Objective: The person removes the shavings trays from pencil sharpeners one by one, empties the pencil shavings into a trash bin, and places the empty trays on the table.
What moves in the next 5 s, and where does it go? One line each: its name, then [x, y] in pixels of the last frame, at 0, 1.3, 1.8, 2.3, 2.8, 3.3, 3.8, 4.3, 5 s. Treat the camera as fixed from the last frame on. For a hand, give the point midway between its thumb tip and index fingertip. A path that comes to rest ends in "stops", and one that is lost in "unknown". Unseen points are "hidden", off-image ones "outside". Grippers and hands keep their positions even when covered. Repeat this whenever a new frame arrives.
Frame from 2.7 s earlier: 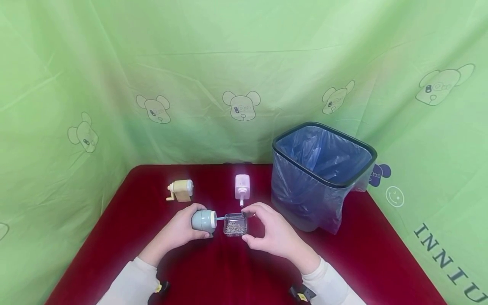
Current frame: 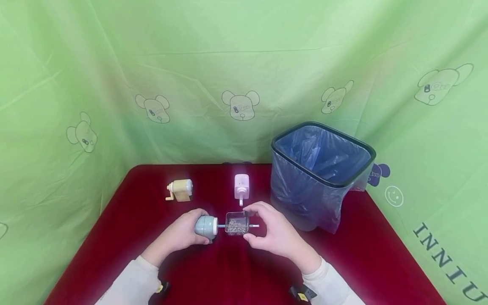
clear plastic shavings tray: [237, 223] [235, 223] [237, 222] [242, 218] [248, 213] [252, 209] [257, 206] [265, 201] [271, 193]
right hand: [250, 226] [248, 226] [250, 224] [255, 219] [262, 217] [266, 213] [271, 210] [280, 204] [287, 195]

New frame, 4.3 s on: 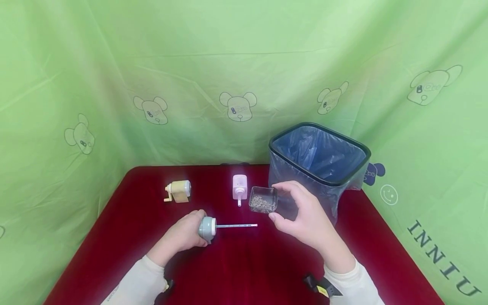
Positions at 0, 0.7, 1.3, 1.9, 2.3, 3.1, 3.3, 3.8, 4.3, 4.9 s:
clear plastic shavings tray: [263, 200] [269, 192] [278, 183] [284, 177] [289, 172] [299, 162] [300, 160] [304, 155] [310, 149] [313, 142]
right hand: [278, 203] [285, 195] [293, 187] [300, 181] [305, 176] [316, 166] [317, 164] [321, 160] [327, 152] [330, 145]

